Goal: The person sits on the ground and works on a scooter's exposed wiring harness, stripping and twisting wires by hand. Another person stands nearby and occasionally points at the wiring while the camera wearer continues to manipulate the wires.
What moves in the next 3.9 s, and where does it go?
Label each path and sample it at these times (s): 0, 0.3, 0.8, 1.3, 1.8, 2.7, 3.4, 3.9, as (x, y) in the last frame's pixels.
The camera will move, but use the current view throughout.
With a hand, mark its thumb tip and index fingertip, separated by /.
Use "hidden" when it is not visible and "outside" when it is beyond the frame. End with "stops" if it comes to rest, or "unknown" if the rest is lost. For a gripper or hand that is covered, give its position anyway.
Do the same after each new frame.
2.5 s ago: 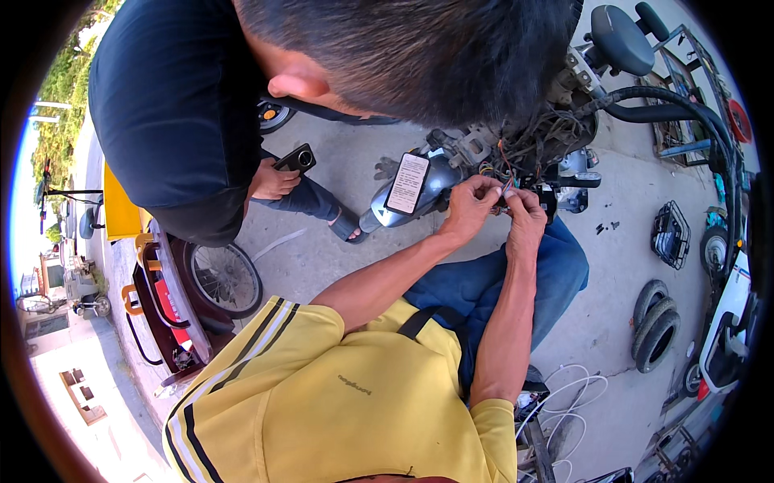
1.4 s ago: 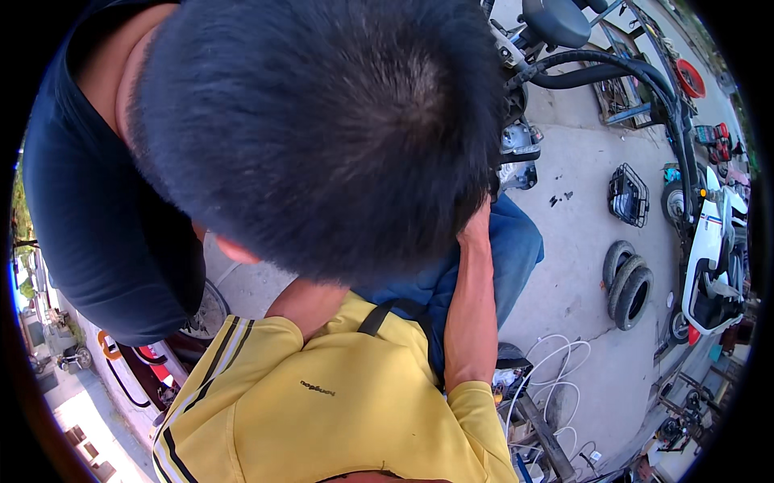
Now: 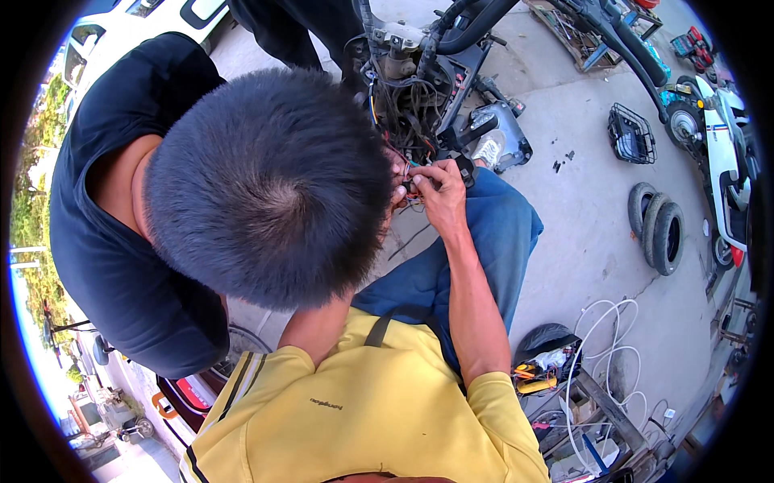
left hand: (398, 189)/(403, 178) (399, 187)/(407, 176) (398, 190)/(406, 180) (400, 189)/(405, 181) (407, 188)/(410, 183) (408, 174)/(413, 179) stops

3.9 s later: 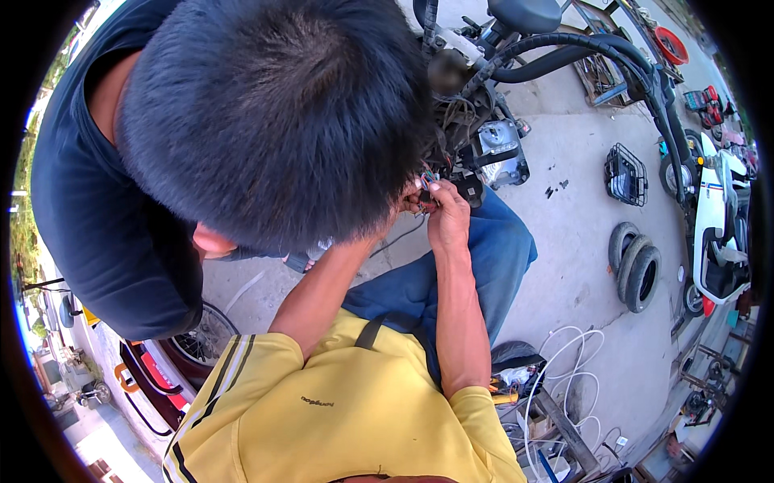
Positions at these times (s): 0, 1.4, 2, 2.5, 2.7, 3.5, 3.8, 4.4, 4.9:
left hand: (415, 181)/(418, 184) (338, 230)/(328, 211) (334, 217)/(331, 199) (325, 216)/(328, 197) (325, 219)/(327, 199) (333, 218)/(328, 199) (336, 217)/(331, 198) stops

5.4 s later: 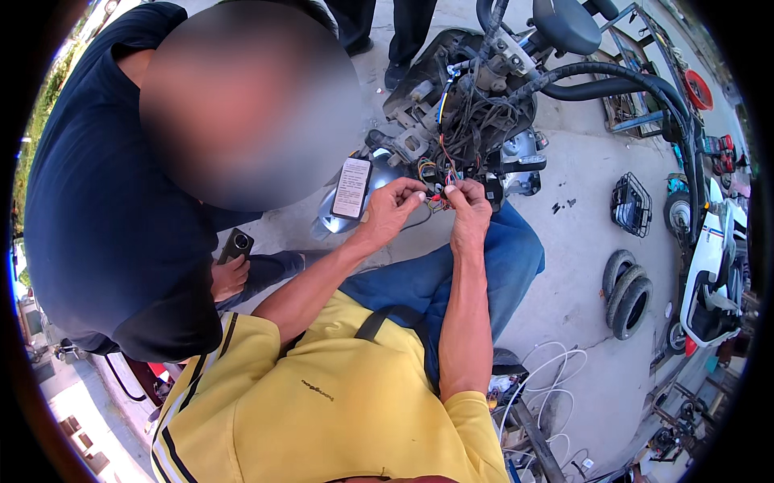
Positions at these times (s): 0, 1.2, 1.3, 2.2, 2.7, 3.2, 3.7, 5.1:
left hand: (417, 194)/(419, 189) (447, 182)/(450, 187) stops

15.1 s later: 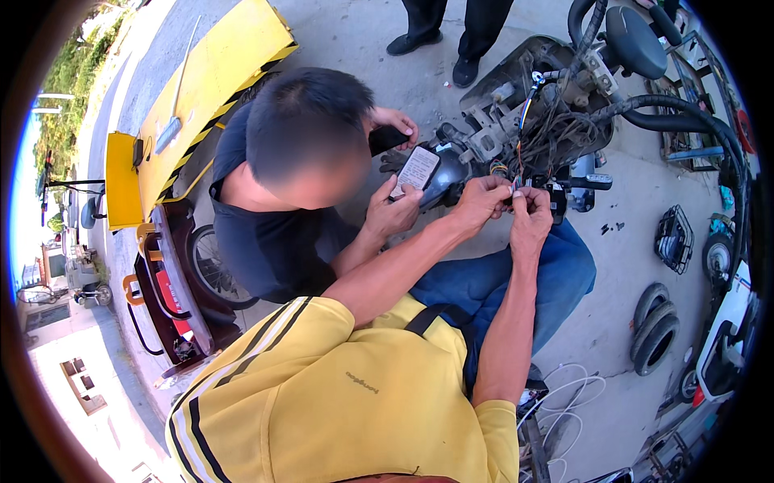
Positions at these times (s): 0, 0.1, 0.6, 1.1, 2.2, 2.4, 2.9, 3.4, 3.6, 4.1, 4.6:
left hand: (511, 190)/(511, 190) (511, 190)/(511, 190) (510, 189)/(510, 190) (509, 189)/(509, 191) (506, 188)/(508, 189) (503, 192)/(504, 190) (510, 212)/(522, 203) (506, 187)/(508, 188) stops

